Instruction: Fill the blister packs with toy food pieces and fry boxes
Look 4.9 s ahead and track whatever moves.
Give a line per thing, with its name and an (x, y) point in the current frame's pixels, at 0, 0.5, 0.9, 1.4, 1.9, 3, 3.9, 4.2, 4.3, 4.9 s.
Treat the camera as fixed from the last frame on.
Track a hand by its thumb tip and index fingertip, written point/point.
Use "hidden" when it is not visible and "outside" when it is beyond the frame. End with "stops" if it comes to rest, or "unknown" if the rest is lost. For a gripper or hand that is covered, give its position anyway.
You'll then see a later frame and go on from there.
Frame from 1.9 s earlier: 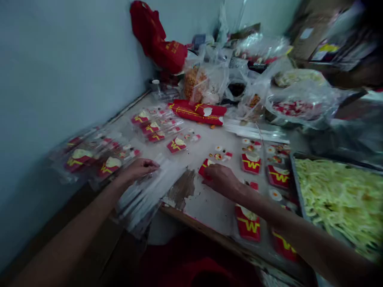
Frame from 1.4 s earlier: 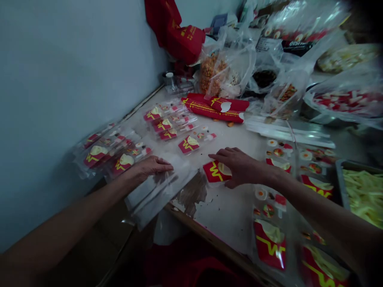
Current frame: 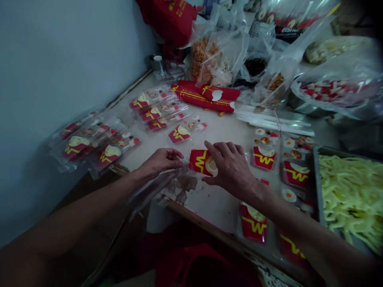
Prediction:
blister pack with red fry box: (218, 164) (208, 185) (199, 197) (195, 184) (200, 186) (174, 167) (192, 121) stops
blister pack with red fry box: (264, 149) (264, 149) (264, 149) (264, 149) (264, 149) (264, 149) (262, 149) (262, 149) (247, 147) (239, 143)
clear plastic sleeve: (163, 187) (149, 193) (149, 199) (173, 183) (195, 186) (174, 167) (192, 121) stops
clear plastic sleeve: hidden hidden hidden hidden hidden hidden (159, 191) (173, 192) (174, 190) (170, 183)
left hand: (184, 165)/(181, 158) (179, 178)/(180, 174) (180, 187)/(189, 179) (176, 170)/(181, 159) (180, 173)/(182, 167) (195, 181)/(199, 185) (169, 160)/(163, 162) (184, 160)/(180, 161) (185, 160)/(179, 161) (178, 158)/(172, 160)
right hand: (206, 177)/(204, 145) (199, 199)/(191, 168) (186, 208)/(187, 175) (185, 197)/(201, 168) (197, 204)/(211, 185) (195, 182)/(200, 188) (261, 158)/(269, 157) (253, 163)/(255, 168) (239, 161)/(239, 160) (236, 153)/(227, 131)

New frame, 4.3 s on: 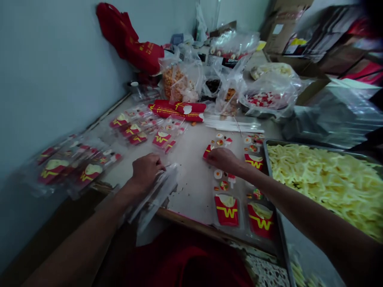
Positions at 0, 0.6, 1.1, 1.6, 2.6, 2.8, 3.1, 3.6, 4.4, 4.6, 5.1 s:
blister pack with red fry box: (217, 148) (211, 145) (205, 154) (199, 164) (229, 142) (233, 144) (232, 146) (230, 148) (232, 153) (230, 155) (219, 168)
clear plastic sleeve: (157, 195) (152, 189) (143, 191) (149, 190) (183, 192) (185, 192) (186, 194) (181, 193) (177, 199) (174, 200) (157, 193)
left hand: (165, 166)/(160, 167) (157, 164)/(153, 168) (145, 163)/(143, 167) (156, 165)/(156, 166) (191, 165)/(184, 164) (197, 169)/(189, 165) (201, 171)/(193, 166) (199, 173)/(192, 166) (197, 178)/(190, 171) (196, 181)/(191, 173) (192, 172)/(188, 160)
right hand: (210, 160)/(211, 160) (209, 154)/(199, 137) (202, 166)/(192, 141) (194, 176)/(184, 150) (218, 155)/(219, 126) (220, 155)/(222, 127) (221, 157)/(222, 128) (220, 159)/(216, 133) (221, 163)/(222, 135) (220, 165)/(217, 141) (212, 178)/(204, 153)

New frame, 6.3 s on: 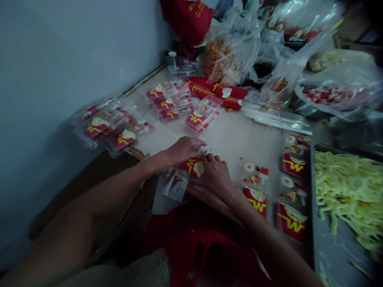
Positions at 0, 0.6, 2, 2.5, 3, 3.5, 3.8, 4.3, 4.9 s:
blister pack with red fry box: (202, 170) (205, 170) (196, 100) stops
blister pack with red fry box: (255, 191) (255, 191) (255, 191) (255, 191) (250, 178) (255, 176) (255, 176) (261, 147) (245, 152)
clear plastic sleeve: (181, 174) (202, 169) (196, 100) stops
clear plastic sleeve: hidden hidden (176, 171) (171, 161) (185, 164) (189, 165) (205, 164) (202, 169) (196, 171)
left hand: (196, 157)/(206, 148) (193, 164)/(194, 164) (173, 141)/(166, 135) (181, 139)/(175, 139) (195, 147)/(191, 145) (203, 159)/(198, 161) (213, 157)/(206, 158) (217, 164)/(205, 161) (221, 155)/(213, 145)
right hand: (193, 182)/(201, 157) (210, 191)/(221, 175) (214, 95)/(218, 95) (258, 153)/(255, 151) (253, 208)/(250, 205) (262, 196)/(242, 188) (263, 189)/(244, 172) (258, 157)/(261, 124) (243, 161)/(244, 133)

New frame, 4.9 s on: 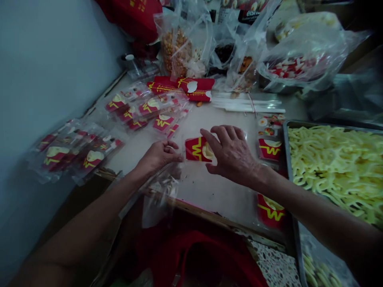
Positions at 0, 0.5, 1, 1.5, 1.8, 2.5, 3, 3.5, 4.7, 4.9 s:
blister pack with red fry box: (214, 149) (201, 169) (188, 170) (191, 169) (191, 169) (179, 168) (156, 123) (137, 99) stops
blister pack with red fry box: (271, 199) (271, 199) (271, 199) (271, 199) (271, 199) (271, 199) (271, 199) hidden (270, 193) (244, 182)
clear plastic sleeve: (162, 183) (147, 189) (161, 173) (185, 170) (189, 170) (179, 169) (154, 123) (136, 99) stops
clear plastic sleeve: hidden hidden hidden hidden hidden hidden (108, 206) (136, 185) (178, 179) (174, 185)
left hand: (185, 160)/(179, 150) (175, 177)/(179, 173) (168, 160)/(172, 150) (175, 171)/(174, 161) (174, 165)/(175, 161) (182, 166)/(184, 168) (163, 169)/(162, 166) (152, 154)/(143, 150) (189, 165)/(188, 164) (185, 161)/(184, 159)
right hand: (210, 161)/(202, 133) (205, 183)/(186, 161) (178, 183)/(184, 156) (202, 190)/(208, 170) (198, 191)/(205, 172) (198, 178)/(197, 181) (179, 128)/(186, 134) (161, 88)/(162, 86) (268, 203)/(244, 188) (247, 194)/(231, 172)

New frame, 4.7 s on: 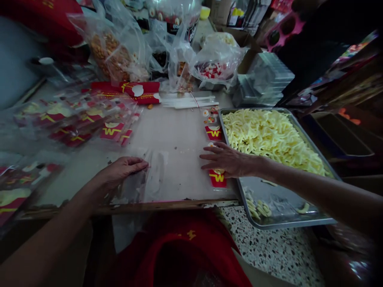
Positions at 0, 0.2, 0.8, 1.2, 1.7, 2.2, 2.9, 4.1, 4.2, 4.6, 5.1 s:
blister pack with red fry box: (217, 167) (198, 165) (185, 149) (184, 144) (176, 165) (157, 182) (157, 179) (133, 185) (120, 186) (148, 155) (144, 151)
clear plastic sleeve: (139, 183) (136, 191) (132, 187) (137, 193) (128, 193) (114, 198) (150, 179) (135, 184) (122, 185) (149, 155) (144, 153)
left hand: (148, 166)/(148, 167) (143, 164)/(143, 163) (146, 167)/(136, 169) (156, 174)/(147, 172) (146, 167)/(140, 160) (137, 173)/(144, 165) (138, 179)/(141, 177) (144, 186)/(147, 184) (155, 187)/(159, 185) (142, 169)/(146, 168) (173, 106)/(175, 105)
right hand: (219, 175)/(201, 170) (203, 174)/(187, 160) (185, 162)/(169, 132) (180, 157)/(165, 128) (180, 176)/(158, 158) (157, 195)/(141, 170) (170, 195)/(172, 169) (153, 181)/(159, 185) (148, 179)/(157, 182) (155, 141)/(162, 142) (199, 111)/(198, 111)

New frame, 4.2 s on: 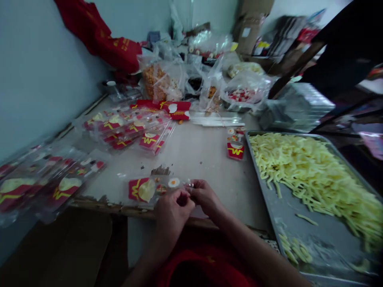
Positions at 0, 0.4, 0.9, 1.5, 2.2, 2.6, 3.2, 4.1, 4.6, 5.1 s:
blister pack with red fry box: (156, 189) (179, 165) (177, 159) stops
blister pack with red fry box: (235, 143) (235, 143) (235, 143) (235, 143) (235, 143) (233, 144) (224, 154) (235, 142) (226, 162) (204, 177)
clear plastic sleeve: (156, 189) (179, 165) (174, 162) (174, 162) (174, 162) (174, 162) (174, 162) hidden hidden hidden
clear plastic sleeve: hidden hidden hidden (221, 117) (207, 166) (197, 164) (186, 169) (187, 180) (175, 178) (156, 193)
left hand: (186, 196)/(189, 196) (178, 177)/(180, 177) (203, 123)/(205, 121) (208, 116)/(206, 118) (212, 145)/(205, 146) (201, 145)/(198, 146) (192, 149)/(188, 153) (209, 170)/(196, 169) (201, 161)/(195, 154) (181, 173)/(179, 168)
right hand: (182, 188)/(187, 192) (188, 152)/(192, 155) (228, 129)/(227, 129) (237, 124)/(236, 131) (219, 140)/(215, 144) (232, 160)/(229, 162) (225, 163)/(207, 146) (222, 153)/(218, 121) (225, 174)/(209, 149) (204, 190)/(184, 169)

